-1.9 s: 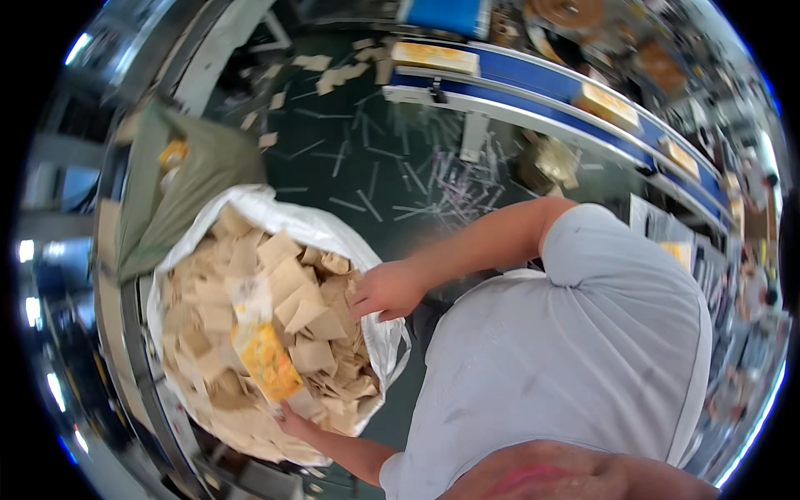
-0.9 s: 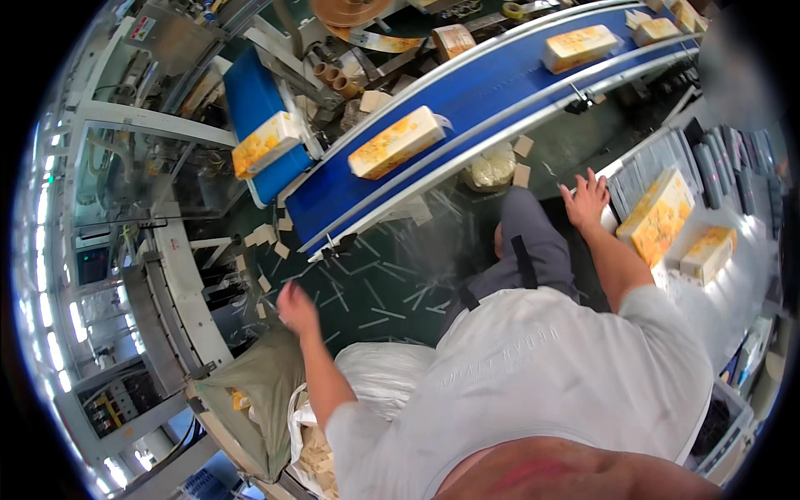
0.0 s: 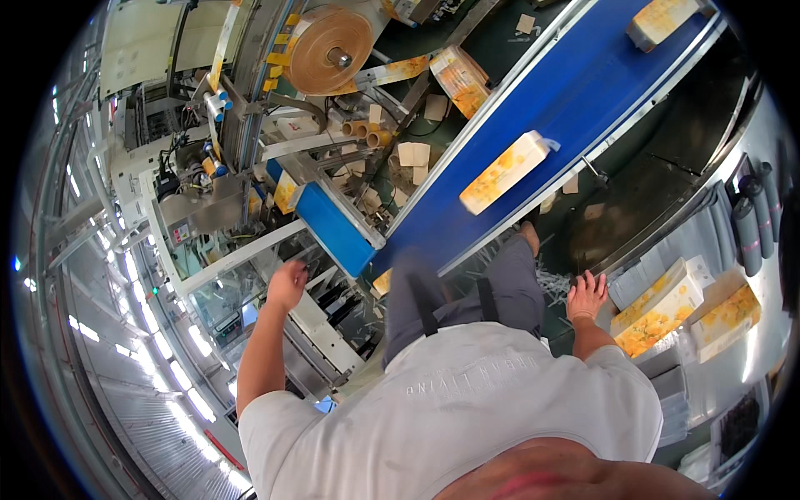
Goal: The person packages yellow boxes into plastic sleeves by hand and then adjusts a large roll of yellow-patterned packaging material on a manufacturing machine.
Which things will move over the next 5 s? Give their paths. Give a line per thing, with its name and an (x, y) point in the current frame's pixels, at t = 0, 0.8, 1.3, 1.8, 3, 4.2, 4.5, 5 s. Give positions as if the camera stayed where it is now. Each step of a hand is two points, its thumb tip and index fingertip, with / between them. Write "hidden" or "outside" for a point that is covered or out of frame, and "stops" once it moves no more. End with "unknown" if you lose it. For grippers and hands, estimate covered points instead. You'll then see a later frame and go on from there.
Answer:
left hand: (305, 276)/(302, 267) (322, 266)/(322, 265) (255, 145)/(241, 138) (255, 135)/(244, 132) (277, 142)/(264, 152) outside outside outside
right hand: (573, 291)/(579, 279) (582, 258)/(591, 253) (386, 199)/(393, 184) (397, 280)/(410, 273) outside unknown

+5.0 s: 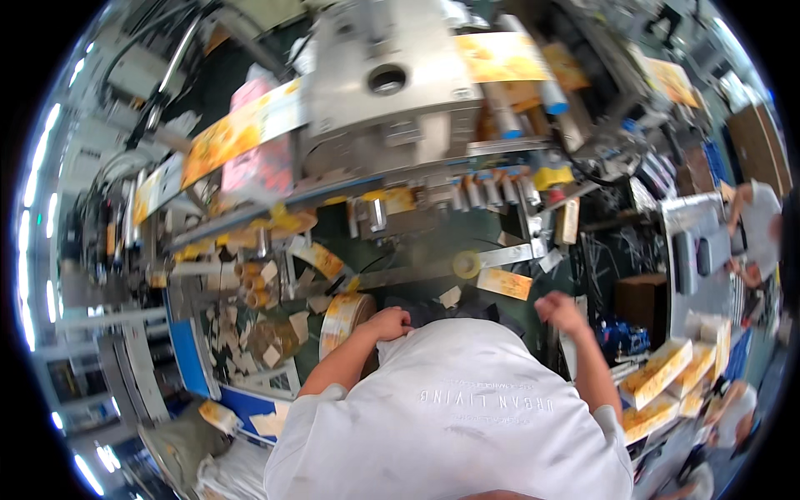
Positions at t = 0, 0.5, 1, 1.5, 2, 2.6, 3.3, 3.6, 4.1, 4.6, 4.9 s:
small, nearly used-up roll of yellow film: (390, 200) (390, 200) (390, 200) (390, 200) (381, 196) (378, 187) (378, 187) (381, 181) stops
black utility knife: hidden hidden hidden hidden (344, 280) (344, 280) (369, 249) (401, 246) (443, 243) (434, 251) (432, 252)
left hand: (409, 330)/(405, 324) (388, 349)/(395, 350) (408, 288)/(407, 288) (381, 249)/(379, 248) (376, 189)/(374, 173) (356, 215)/(355, 210) (369, 250)/(367, 243) (376, 192)/(371, 177) (378, 185)/(377, 170) stops
right hand: (540, 304)/(544, 307) (500, 330)/(499, 333) (465, 268)/(467, 266) (436, 249)/(439, 245) (414, 265)/(421, 247) (410, 255)/(414, 249) (374, 259)/(375, 243) (421, 244)/(423, 245) (437, 242)/(440, 243) stops

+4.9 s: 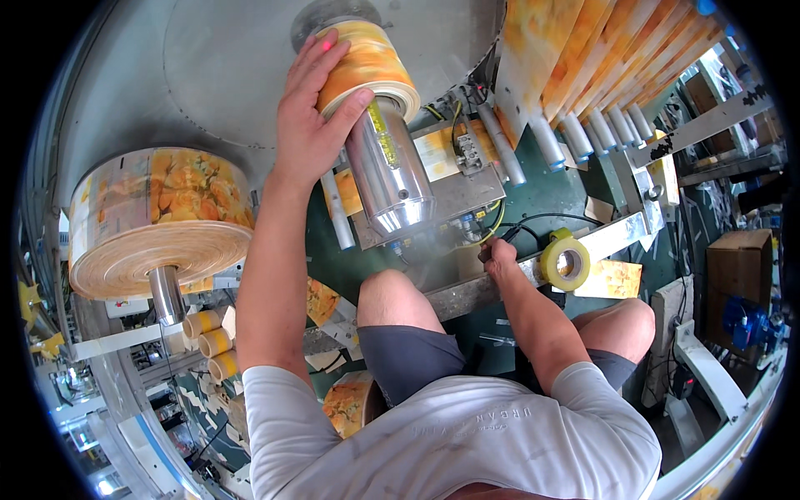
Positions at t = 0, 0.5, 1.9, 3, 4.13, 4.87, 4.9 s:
small, nearly used-up roll of yellow film: (365, 70) (368, 67) (368, 72) (330, 96) (330, 96) (368, 121) (396, 146)
black utility knife: (485, 252) (487, 252) (489, 252) hidden (412, 178) hidden hidden
left hand: (362, 91)/(350, 44) (370, 91)/(355, 43) (359, 95)/(345, 47) (373, 198)/(372, 185) (384, 184)/(381, 163) (344, 131)/(391, 101) (365, 154)/(415, 116)
right hand: (488, 237)/(489, 234) (490, 238)/(491, 234) (491, 237)/(492, 233) (481, 213)/(476, 211) (405, 197)/(416, 203) (495, 229)/(507, 239) (499, 226)/(508, 235)

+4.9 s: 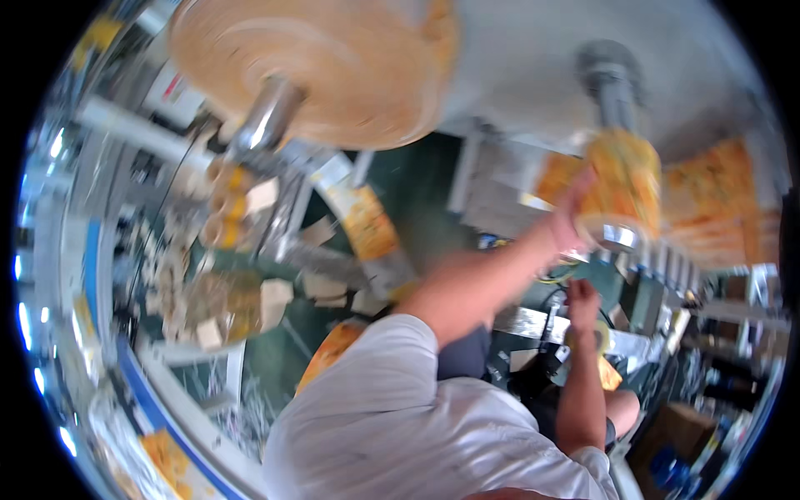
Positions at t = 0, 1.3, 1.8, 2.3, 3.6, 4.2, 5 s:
small, nearly used-up roll of yellow film: (620, 185) (287, 330) stops
left hand: (586, 168)/(612, 169) (406, 282)/(418, 268) (383, 287)/(379, 284) (410, 188)/(415, 160) (504, 193)/(510, 169) (509, 188)/(511, 167) unknown
right hand: (569, 277)/(567, 288) (512, 286)/(518, 292) (494, 298)/(500, 291) (446, 237)/(444, 242) (521, 182)/(529, 181) stops

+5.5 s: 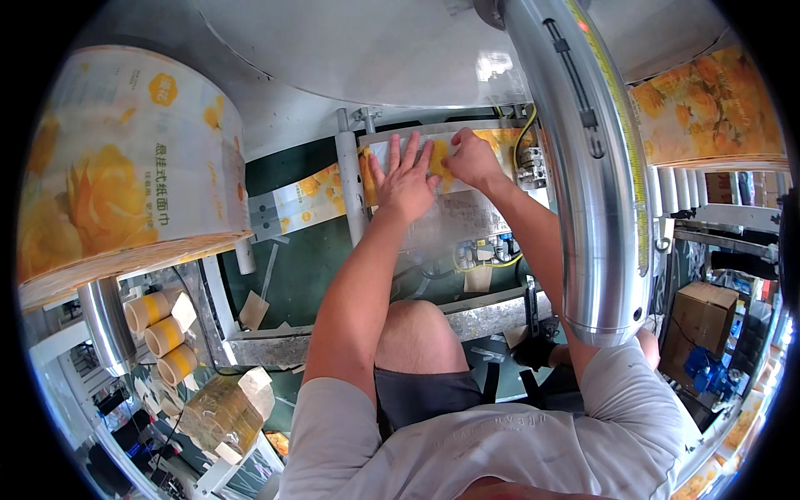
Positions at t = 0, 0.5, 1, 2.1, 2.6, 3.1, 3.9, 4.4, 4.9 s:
right hand: (445, 161)/(456, 143) (445, 161)/(457, 143) (445, 160)/(457, 141) (456, 168)/(448, 153) (437, 134)/(431, 129) (467, 124)/(462, 112) (435, 137)/(433, 134) (440, 135)/(441, 126) (459, 192)/(454, 181)

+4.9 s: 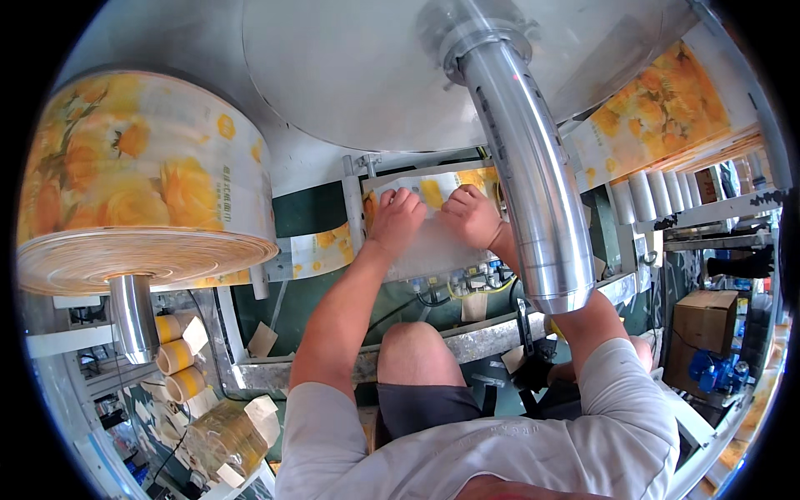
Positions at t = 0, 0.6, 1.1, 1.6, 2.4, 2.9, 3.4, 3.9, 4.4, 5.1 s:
large roll of yellow-patterned film: (148, 187) (148, 187) (148, 187) (109, 221) (129, 185) (132, 220) (121, 237) (133, 234) stops
left hand: (418, 218)/(419, 214) (415, 214)/(417, 213) (448, 221)/(447, 190) (325, 219)/(309, 189) (59, 283)/(69, 294) (107, 279)/(41, 273) (159, 242)/(62, 232) (299, 333)/(205, 305) outside unknown
right hand: (449, 225)/(444, 215) (443, 222)/(440, 214) (528, 250)/(529, 248) (509, 272)/(508, 272) (460, 304)/(457, 305) (428, 293)/(423, 292) (442, 289)/(435, 291) (496, 324)/(487, 327) (671, 376)/(661, 366) outside

